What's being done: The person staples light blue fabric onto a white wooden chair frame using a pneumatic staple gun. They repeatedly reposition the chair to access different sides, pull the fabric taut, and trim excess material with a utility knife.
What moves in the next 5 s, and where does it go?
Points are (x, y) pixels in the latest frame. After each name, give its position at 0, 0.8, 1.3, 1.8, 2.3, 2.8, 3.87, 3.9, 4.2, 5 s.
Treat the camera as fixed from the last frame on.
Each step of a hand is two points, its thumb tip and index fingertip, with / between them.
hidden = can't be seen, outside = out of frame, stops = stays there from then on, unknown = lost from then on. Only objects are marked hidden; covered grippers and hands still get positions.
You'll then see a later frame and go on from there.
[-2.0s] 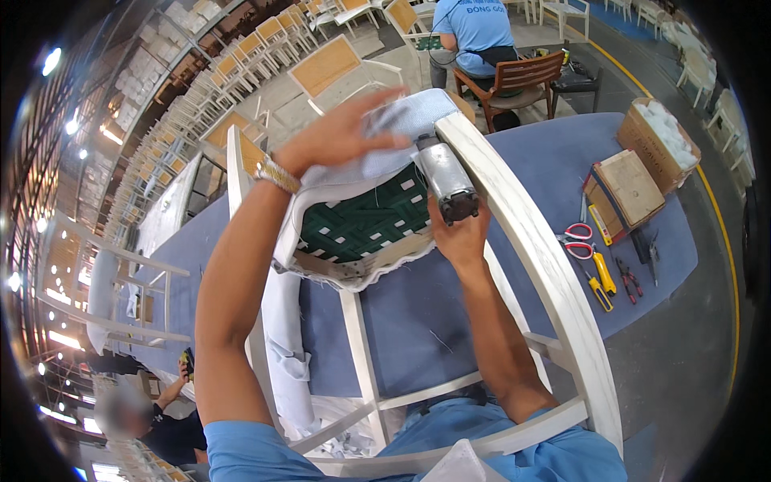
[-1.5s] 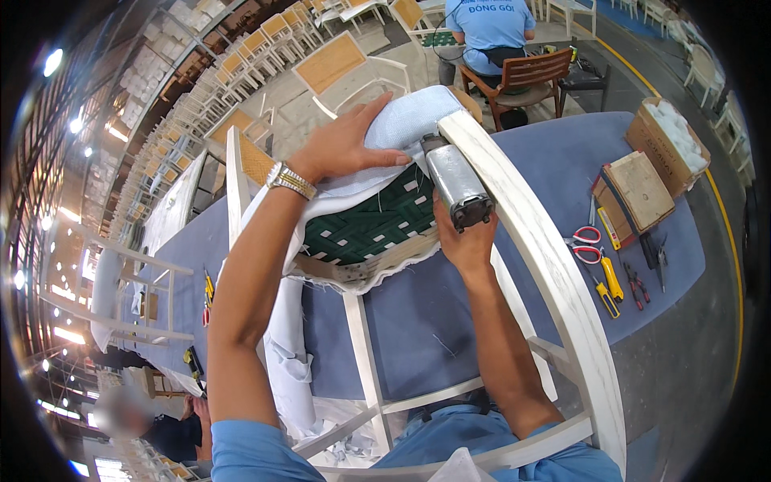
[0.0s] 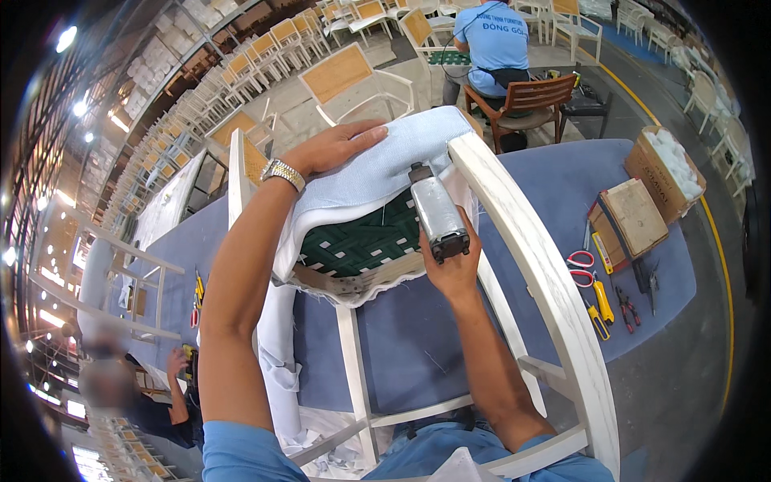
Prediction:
silver pneumatic staple gun: (438, 213) (417, 222) (397, 229) (426, 217) (400, 230) (389, 235) (386, 241) (383, 242) (374, 240) (401, 227)
left hand: (384, 136)/(380, 120) (386, 184)/(375, 120) (373, 189)/(377, 125) (371, 145)/(363, 129) (372, 192)/(359, 126) (362, 191)/(362, 125) (358, 203)/(346, 138) (355, 203)/(345, 138) (350, 199)/(344, 133) (330, 172)/(331, 128)
right hand: (424, 229)/(433, 212) (403, 243)/(413, 223) (392, 248)/(405, 218) (410, 249)/(422, 211) (386, 254)/(399, 226) (383, 256)/(395, 218) (375, 262)/(394, 228) (371, 266)/(388, 228) (369, 261)/(380, 224) (391, 250)/(406, 219)

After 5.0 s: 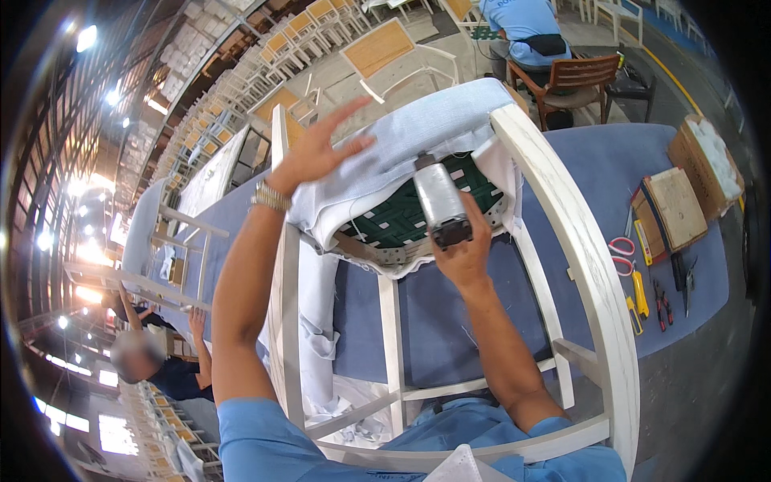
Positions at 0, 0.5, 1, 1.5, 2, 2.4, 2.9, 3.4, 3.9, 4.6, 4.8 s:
silver pneumatic staple gun: (442, 201) (434, 216) (397, 224) (402, 220) (498, 222) (499, 248) (469, 238) (400, 220) (397, 220) (408, 221) (453, 259)
left hand: (371, 145)/(371, 103) (389, 174)/(375, 115) (376, 180)/(368, 116) (372, 190)/(379, 125) (470, 98)/(450, 76) (371, 115)/(365, 108) (390, 180)/(368, 119) (372, 178)/(366, 119) (369, 180)/(367, 119) (374, 191)/(377, 125) (367, 273)/(364, 206)
right hand: (432, 224)/(447, 192) (420, 233)/(432, 207) (394, 243)/(405, 205) (407, 245)/(411, 200) (474, 243)/(487, 219) (474, 268)/(482, 255) (441, 259)/(450, 240) (388, 234)/(393, 222) (385, 240)/(398, 220) (398, 250)/(402, 223) (446, 281)/(456, 265)

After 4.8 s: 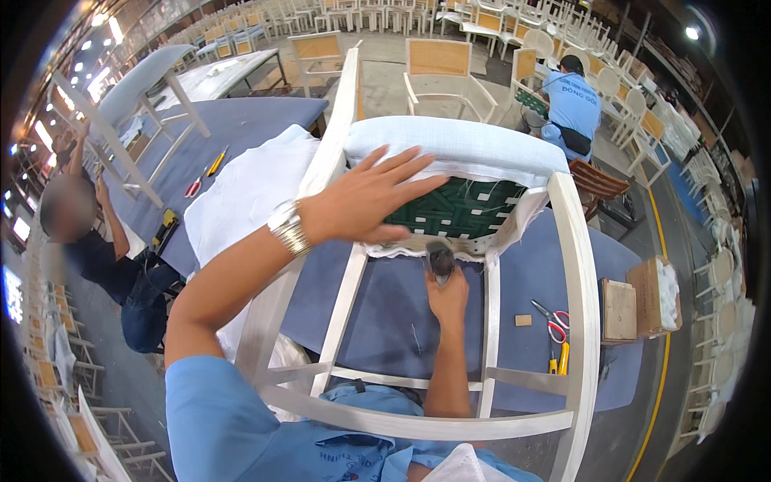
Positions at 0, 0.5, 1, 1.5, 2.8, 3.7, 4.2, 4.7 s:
white wooden chair with light blue seat: (446, 202) (434, 210) (430, 243) (374, 286) (436, 209) stops
silver pneumatic staple gun: (441, 260) (408, 317) (408, 392) (405, 454) (501, 260) (448, 215) (442, 216) (433, 225)
left hand: (399, 232)/(443, 176) (274, 341)/(257, 276) (264, 319)/(260, 264) (340, 390)/(332, 344) (448, 157)/(450, 134) (424, 179)/(437, 119) (420, 178)/(437, 119) (413, 172)/(439, 127)
right hand: (428, 276)/(440, 267) (406, 333)/(419, 321) (400, 403)/(420, 389) (388, 459)/(406, 454) (470, 268)/(489, 256) (425, 225)/(446, 214) (420, 227)/(446, 214) (414, 235)/(440, 222)

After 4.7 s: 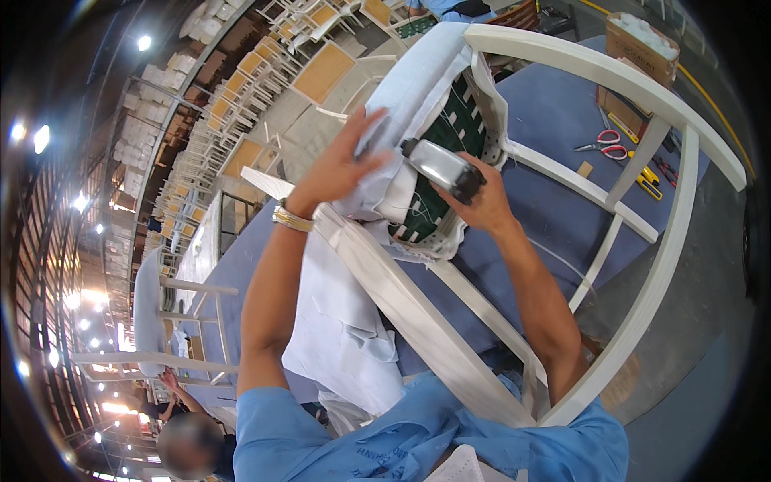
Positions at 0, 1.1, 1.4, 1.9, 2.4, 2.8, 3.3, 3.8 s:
silver pneumatic staple gun: (443, 169) (437, 174) (434, 179) (432, 180) (446, 186) (438, 182) (424, 191) (418, 198)
left hand: (385, 149)/(366, 101) (390, 157)/(356, 108) (388, 160)/(355, 108) (386, 166)/(360, 106) (343, 146)/(337, 122) (381, 163)/(350, 121) (381, 179)/(346, 120) (378, 182)/(359, 116)
right hand: (438, 191)/(445, 161) (436, 201)/(438, 166) (435, 201)/(434, 167) (432, 206)/(431, 170) (437, 210)/(443, 176) (429, 206)/(435, 174) (422, 214)/(425, 182) (421, 225)/(418, 186)

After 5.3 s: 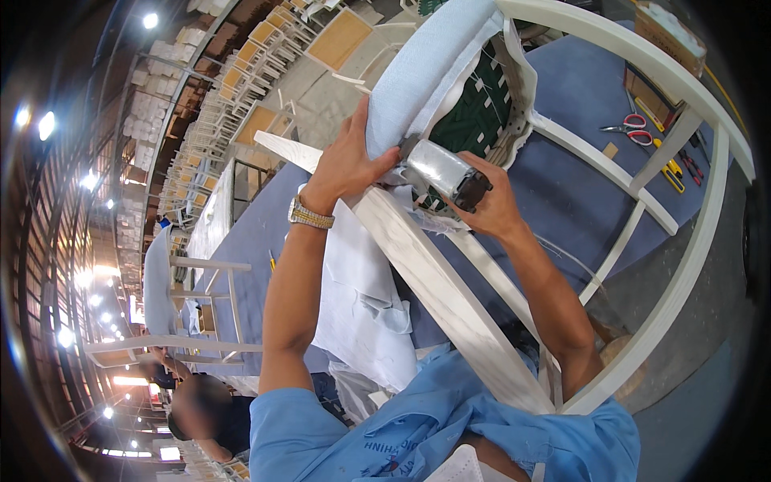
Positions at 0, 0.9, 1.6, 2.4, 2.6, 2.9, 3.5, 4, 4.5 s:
silver pneumatic staple gun: (446, 172) (439, 174) (440, 183) (435, 184) (434, 183) (438, 187) (427, 194) (434, 193) (426, 203)
left hand: (396, 154)/(362, 96) (394, 163)/(360, 94) (390, 154)/(367, 99) (392, 169)/(365, 97) (388, 174)/(367, 97) (378, 162)/(366, 100) (376, 166)/(366, 100) (381, 160)/(366, 104) (377, 162)/(358, 112)
right hand: (443, 196)/(445, 160) (440, 205)/(441, 162) (444, 212)/(439, 166) (441, 208)/(433, 169) (439, 209)/(436, 169) (442, 216)/(434, 176) (437, 215)/(426, 175) (433, 213)/(425, 179) (432, 224)/(422, 183)

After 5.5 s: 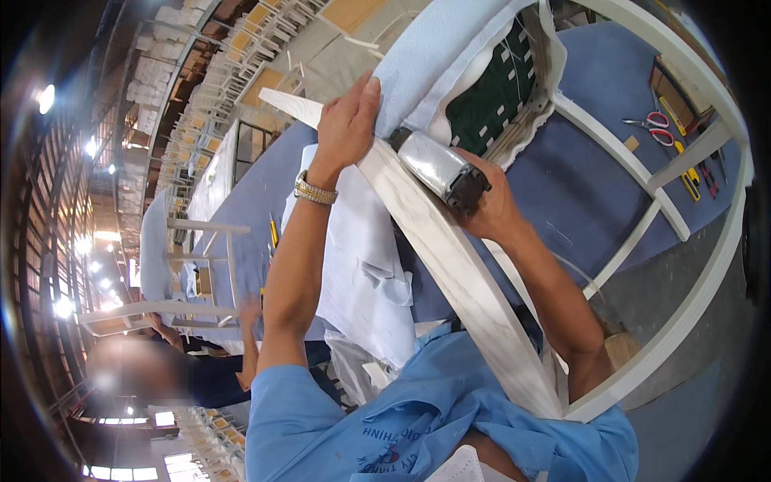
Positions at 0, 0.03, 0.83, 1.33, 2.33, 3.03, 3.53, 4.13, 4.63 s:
white wooden chair with light blue seat: (476, 96) (476, 96) (476, 96) (476, 96) (476, 96) (487, 110) (492, 105) (496, 93) (507, 85)
silver pneumatic staple gun: (440, 169) (441, 168) (556, 194) (567, 216) (567, 216) (567, 216) (567, 216) (567, 216) hidden
yellow-handled screwdriver tool: (692, 172) (692, 172) (692, 172) (692, 172) (692, 172) (692, 172) (697, 174) hidden (234, 130)
left hand: (373, 86)/(373, 75) (373, 86)/(374, 76) (330, 97)/(339, 82) outside unknown
right hand: (444, 195)/(438, 153) (444, 196)/(439, 154) (543, 206)/(548, 182) (561, 257)/(563, 235) (565, 359)/(571, 343) (690, 190)/(698, 178) (686, 191)/(686, 192) unknown

